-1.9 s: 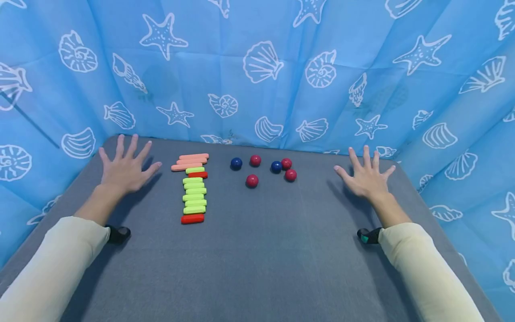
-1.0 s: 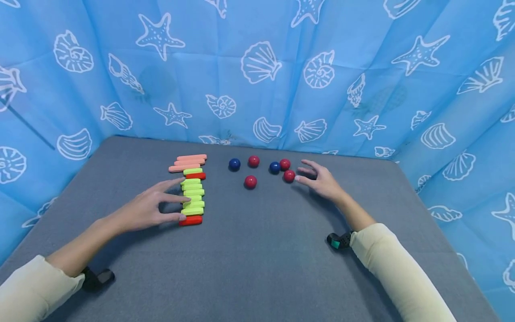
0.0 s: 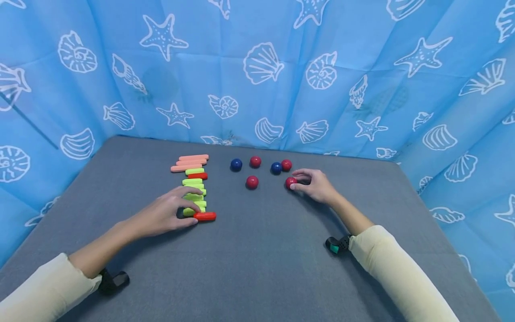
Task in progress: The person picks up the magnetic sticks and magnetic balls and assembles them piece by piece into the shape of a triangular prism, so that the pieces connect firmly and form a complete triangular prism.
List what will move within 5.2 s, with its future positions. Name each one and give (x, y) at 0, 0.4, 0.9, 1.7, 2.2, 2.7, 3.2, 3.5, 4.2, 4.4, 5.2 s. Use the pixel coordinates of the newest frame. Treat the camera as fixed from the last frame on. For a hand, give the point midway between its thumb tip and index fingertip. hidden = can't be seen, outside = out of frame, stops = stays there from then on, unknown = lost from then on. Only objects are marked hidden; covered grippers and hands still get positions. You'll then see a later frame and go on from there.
red magnetic stick: (205, 216) (235, 207) (256, 204) (261, 206) (260, 205) (261, 201) (262, 201) (267, 200) stops
red magnetic ball: (291, 183) (286, 198) (276, 205) (276, 206) (276, 206) (276, 205) (276, 209) (276, 213) stops
red magnetic ball: (252, 182) (252, 182) (252, 182) (253, 182) (246, 191) (245, 197) (248, 194) (258, 188) (262, 189) stops
lime green magnetic stick: (192, 211) (192, 211) (192, 211) (192, 211) (192, 211) (192, 211) (192, 211) (192, 211) (196, 214) (206, 214) (258, 213)
left hand: (204, 218) (233, 209) (255, 206) (257, 181) (252, 191) (250, 197) (243, 194) (214, 204) (196, 218) (206, 216) (257, 214)
right hand: (297, 181) (291, 197) (281, 203) (281, 205) (280, 205) (280, 204) (281, 204) (282, 207) (278, 210) stops

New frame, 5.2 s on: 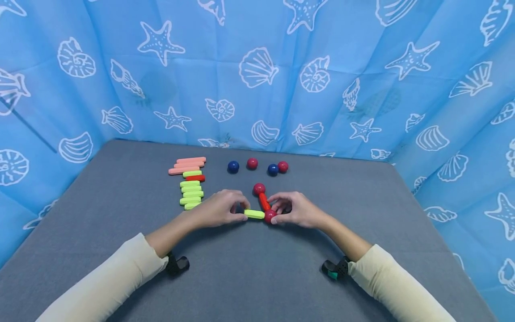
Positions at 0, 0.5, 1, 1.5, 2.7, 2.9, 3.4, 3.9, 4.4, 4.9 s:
lime green magnetic stick: (192, 206) (192, 206) (196, 206) (206, 207) (246, 198) stops
blue magnetic ball: (233, 167) (233, 167) (233, 167) (233, 167) (233, 167) (233, 167) (234, 168) (231, 192) (231, 210) (235, 213)
left hand: (253, 214) (212, 205) (194, 210) (206, 210) (244, 185) (238, 167) (239, 167) (237, 189) (237, 211) (239, 213)

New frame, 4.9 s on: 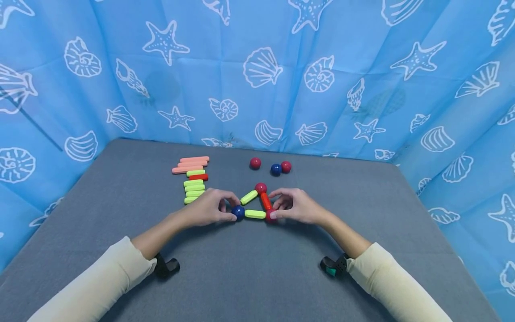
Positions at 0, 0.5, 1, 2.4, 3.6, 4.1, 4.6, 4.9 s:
lime green magnetic stick: hidden hidden hidden (198, 199) (239, 187) (261, 181) stops
left hand: (243, 213) (243, 213) (245, 213) (210, 202) (242, 191) (265, 185) (228, 186) (204, 194)
right hand: (275, 205) (267, 185) (265, 186) (279, 208) stops

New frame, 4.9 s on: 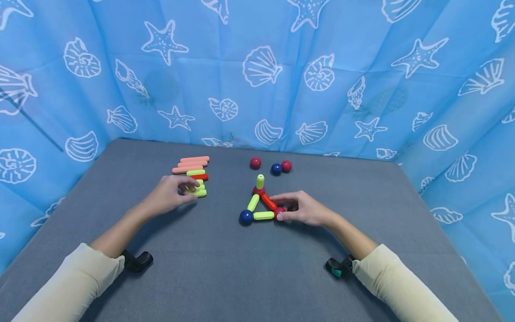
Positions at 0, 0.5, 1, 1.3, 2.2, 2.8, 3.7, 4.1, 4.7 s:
lime green magnetic stick: (200, 193) (196, 195) (227, 198) (240, 200) (248, 207) stops
red magnetic ball: (286, 166) (286, 166) (286, 166) (286, 166) (286, 166) (287, 166) (262, 173) stops
left hand: (203, 194) (203, 197) (233, 198) (247, 205) (253, 215) stops
right hand: (280, 208) (280, 208) (280, 208) (279, 207) (286, 179) (293, 164) (268, 172) (267, 171) (281, 160)

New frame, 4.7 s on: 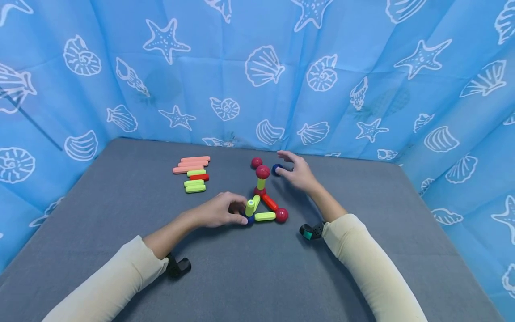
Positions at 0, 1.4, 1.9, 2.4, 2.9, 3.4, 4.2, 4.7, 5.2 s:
blue magnetic ball: (277, 169) (252, 198) (253, 200) (253, 200) (253, 200) (253, 200) (253, 200) (253, 200) (257, 214)
long peach magnetic stick: (188, 169) (188, 169) (188, 169) (188, 169) (188, 169) (188, 169) (211, 172) (245, 189) (253, 195)
left hand: (254, 218) (255, 216) (255, 215) (254, 215) (195, 161) (185, 168) (210, 153) (245, 170) (259, 175)
right hand: (282, 161) (259, 195) (270, 199) (281, 211) stops

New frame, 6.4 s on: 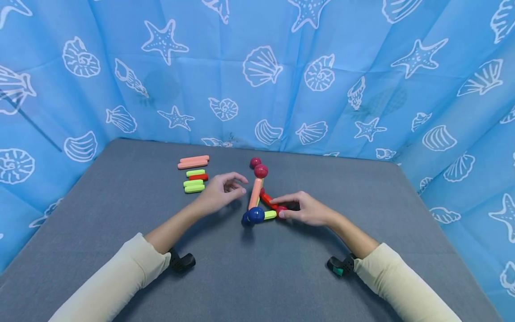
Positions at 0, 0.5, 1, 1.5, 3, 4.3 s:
red magnetic ball: (282, 212) (281, 212) (282, 212) (281, 212) (281, 212) (274, 221)
blue magnetic ball: (247, 220) (247, 220) (247, 220) (247, 220) (247, 220) (246, 207)
lime green magnetic stick: (251, 213) (251, 213) (251, 213) (251, 213) (251, 213) (245, 197)
red magnetic ball: (261, 171) (261, 171) (261, 171) (261, 171) (261, 171) (274, 170)
blue magnetic ball: (256, 215) (256, 215) (256, 215) (256, 215) (255, 205) (245, 184)
lime green magnetic stick: (195, 189) (195, 189) (195, 189) (206, 190) (255, 187) (261, 177)
left hand: (252, 188) (219, 190) (196, 189) (212, 187) (258, 184) (253, 201)

